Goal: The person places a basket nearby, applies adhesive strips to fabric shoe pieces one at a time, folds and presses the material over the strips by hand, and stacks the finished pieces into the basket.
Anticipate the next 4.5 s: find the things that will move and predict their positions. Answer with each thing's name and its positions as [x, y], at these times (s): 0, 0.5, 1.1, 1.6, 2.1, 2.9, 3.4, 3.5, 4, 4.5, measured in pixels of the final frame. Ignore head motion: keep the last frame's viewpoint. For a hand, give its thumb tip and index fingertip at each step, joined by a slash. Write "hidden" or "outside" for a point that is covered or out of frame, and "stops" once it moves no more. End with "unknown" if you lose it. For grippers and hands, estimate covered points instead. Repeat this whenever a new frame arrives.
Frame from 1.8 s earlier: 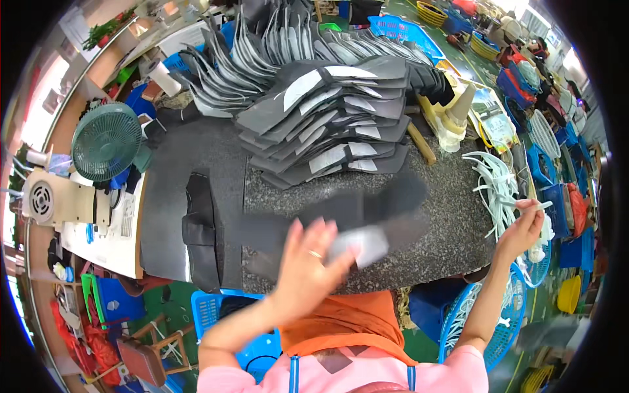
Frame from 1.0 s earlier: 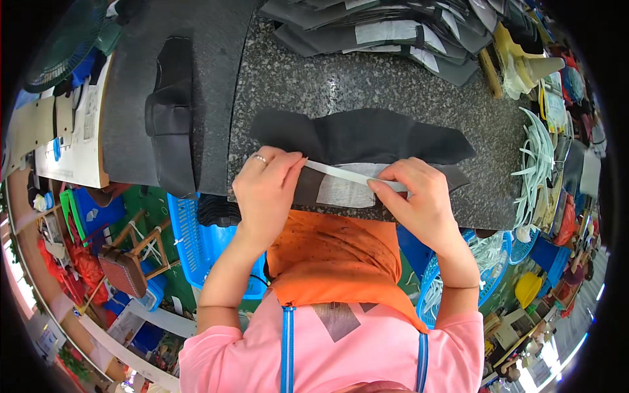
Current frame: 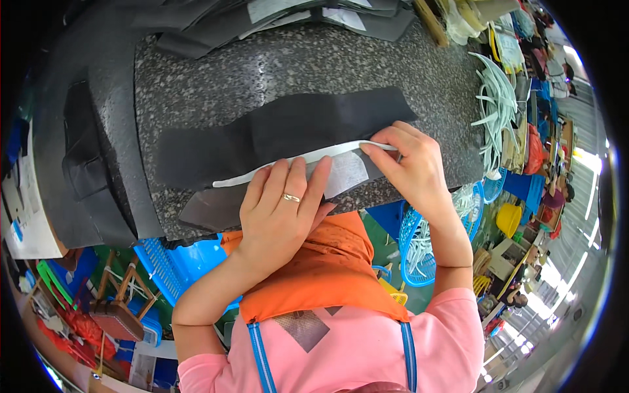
black fabric shoe piece: [290, 149] [302, 151] [276, 173] [286, 185] [287, 192] [317, 171] [325, 172] [321, 178] [316, 186] [311, 190]
pale adhesive strip: [305, 158] [297, 157] [272, 166] [372, 152] [369, 162] hidden hidden hidden hidden hidden
left hand: [320, 204]/[323, 164] [313, 202]/[314, 167] [255, 204]/[258, 188] [215, 208]/[212, 167] [294, 209]/[289, 179] [328, 200]/[342, 176] [328, 200]/[345, 179] [313, 203]/[330, 176] [297, 221]/[306, 193] [300, 219]/[311, 194]
right hand: [366, 150]/[375, 147] [374, 137]/[390, 131] [295, 168]/[293, 143] [295, 215]/[291, 206] [318, 227]/[304, 212] [381, 147]/[386, 126] [368, 182]/[372, 149] [368, 189]/[375, 147] [326, 186]/[326, 178] [344, 207]/[346, 196]

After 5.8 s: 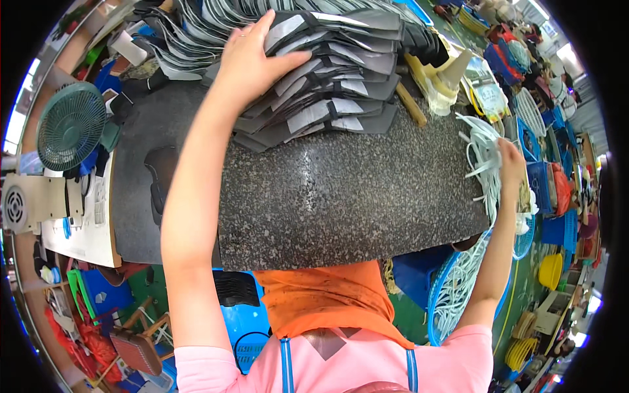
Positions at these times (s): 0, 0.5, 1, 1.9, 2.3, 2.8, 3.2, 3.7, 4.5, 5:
black fabric shoe piece: [319, 28] [318, 38] [312, 56] [320, 224] [320, 224] [320, 224] [320, 224] [319, 232] [323, 227] [321, 227]
pale adhesive strip: hidden [513, 160] [515, 160] [359, 248] [355, 238] [338, 247] [315, 243] [319, 239] [342, 231] [331, 231]
left hand: [301, 60]/[276, 14] [302, 68]/[283, 31] [249, 110]/[256, 68] [302, 269]/[301, 266] [289, 259]/[289, 257] [301, 276]/[300, 271] [273, 244]/[269, 243] [294, 270]/[293, 241] [349, 264]/[354, 229] [331, 272]/[329, 250]
right hand: [502, 144]/[501, 143] [525, 146]/[519, 141] [525, 153]/[516, 142] [404, 228]/[405, 214] [431, 211]/[442, 192] [418, 216]/[420, 181] [334, 248]/[342, 243] [342, 234]/[352, 232] [378, 220]/[392, 217] [390, 211]/[406, 191]

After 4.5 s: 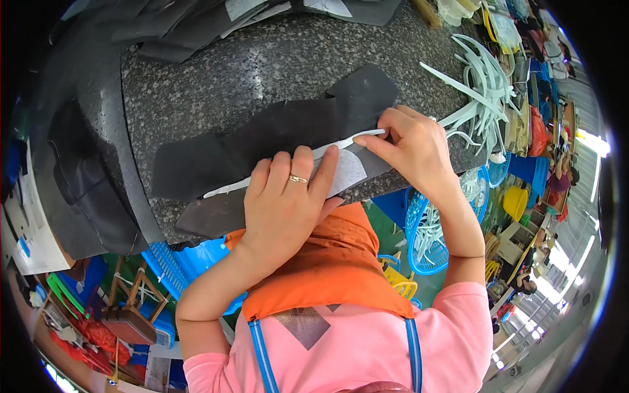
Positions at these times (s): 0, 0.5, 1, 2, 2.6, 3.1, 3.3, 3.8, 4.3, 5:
black fabric shoe piece: [287, 149] [286, 152] [283, 172] [300, 180] [303, 174] [309, 163] [305, 165] [309, 178] [310, 177] [328, 180]
pale adhesive strip: [314, 154] [300, 157] [257, 182] [365, 146] hidden hidden hidden hidden hidden hidden
left hand: [327, 197]/[334, 155] [305, 211]/[302, 186] [252, 213]/[250, 201] [303, 206]/[299, 169] [328, 199]/[342, 171] [338, 180]/[347, 163] [335, 193]/[344, 176] [302, 200]/[304, 176] [295, 212]/[311, 193] [304, 213]/[312, 181]
right hand: [365, 140]/[382, 135] [379, 128]/[403, 105] [295, 193]/[279, 170] [373, 211]/[352, 194] [374, 172]/[375, 141] [395, 137]/[399, 115] [390, 154]/[394, 128] [331, 191]/[331, 173] [339, 201]/[334, 193] [357, 202]/[347, 186]

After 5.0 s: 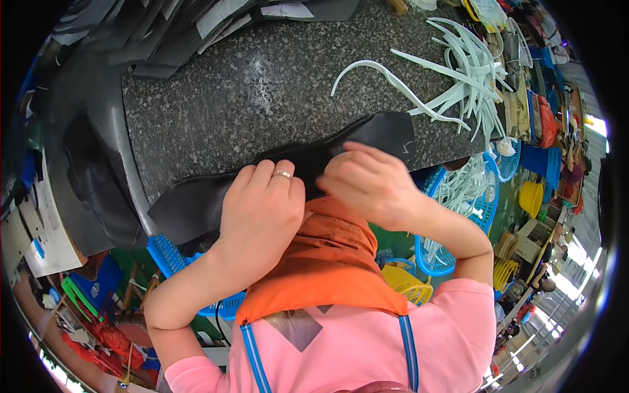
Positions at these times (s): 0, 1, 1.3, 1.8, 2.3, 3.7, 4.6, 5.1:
black fabric shoe piece: [300, 172] [286, 168] [284, 170] [284, 169] [285, 172] [87, 180] stops
pale adhesive strip: [398, 84] [398, 84] [398, 84] [398, 84] [398, 84] [353, 109] [459, 97] [404, 84]
left hand: [290, 209]/[293, 177] [265, 205]/[282, 186] [263, 207]/[282, 187] [270, 200]/[282, 186] [261, 203]/[272, 188] unknown
right hand: [341, 196]/[327, 179] [315, 202]/[303, 183] [312, 193]/[307, 187] [315, 192]/[307, 183] [312, 202]/[309, 191] [335, 93]/[329, 79] [471, 71]/[463, 58] [403, 84]/[392, 61]

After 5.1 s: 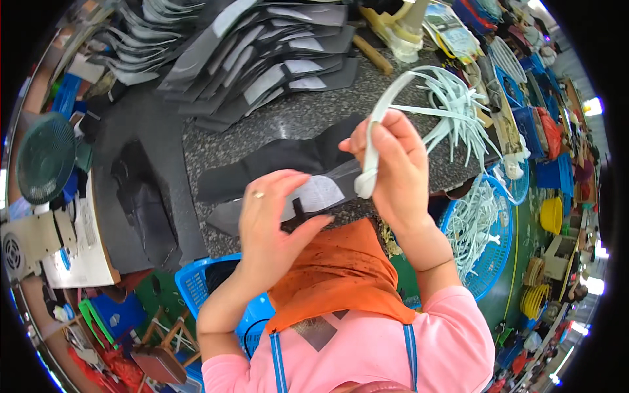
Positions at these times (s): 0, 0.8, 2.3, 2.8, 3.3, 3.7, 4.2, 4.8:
black fabric shoe piece: [290, 177] [290, 177] [290, 177] [274, 185] [289, 187] [270, 188] [276, 205] [289, 201]
pale adhesive strip: [374, 128] [328, 168] [280, 208] [284, 204] [303, 194] [272, 201] [333, 171] [336, 169]
left hand: [316, 220]/[309, 180] [320, 170]/[316, 168] [231, 221]/[219, 214] [305, 239]/[301, 208] [315, 232]/[308, 202] [287, 236]/[283, 221] [252, 240]/[228, 209] [305, 243]/[288, 201]
right hand: [378, 129]/[371, 116] [336, 182]/[339, 129] [307, 205]/[316, 200] [325, 189]/[338, 185] [353, 176]/[373, 169] [296, 195]/[279, 159] [305, 239]/[291, 229] [312, 239]/[297, 226]

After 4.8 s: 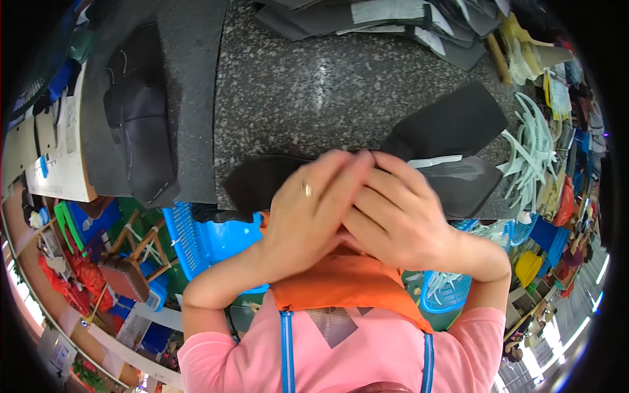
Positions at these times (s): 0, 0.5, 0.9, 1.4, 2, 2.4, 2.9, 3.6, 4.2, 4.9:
black fabric shoe piece: [364, 172] [358, 171] [362, 165] [365, 169] [361, 176] [360, 178] [133, 96] [141, 119] stops
black fabric shoe piece: hidden hidden hidden hidden hidden hidden hidden [378, 61] [348, 176] [342, 178]
black fabric shoe piece: hidden hidden hidden hidden hidden hidden outside outside [327, 89] [327, 89]
pale adhesive strip: hidden hidden hidden hidden hidden hidden [491, 150] [488, 167] [356, 237] [337, 192]
left hand: [350, 219]/[359, 170] [378, 195]/[392, 172] [387, 190]/[391, 179] [359, 201]/[375, 180] [344, 211]/[357, 192] [344, 214]/[337, 187] [143, 88]/[95, 69] [351, 113]/[392, 90] [350, 252]/[348, 225] [297, 215]/[303, 188]
right hand: [365, 223]/[354, 203] [419, 194]/[423, 163] [433, 164]/[438, 147] [397, 213]/[409, 176] [382, 213]/[382, 200] [388, 215]/[389, 200] [495, 141]/[494, 127] [488, 163]/[493, 157] [373, 234]/[377, 225] [368, 201]/[381, 199]

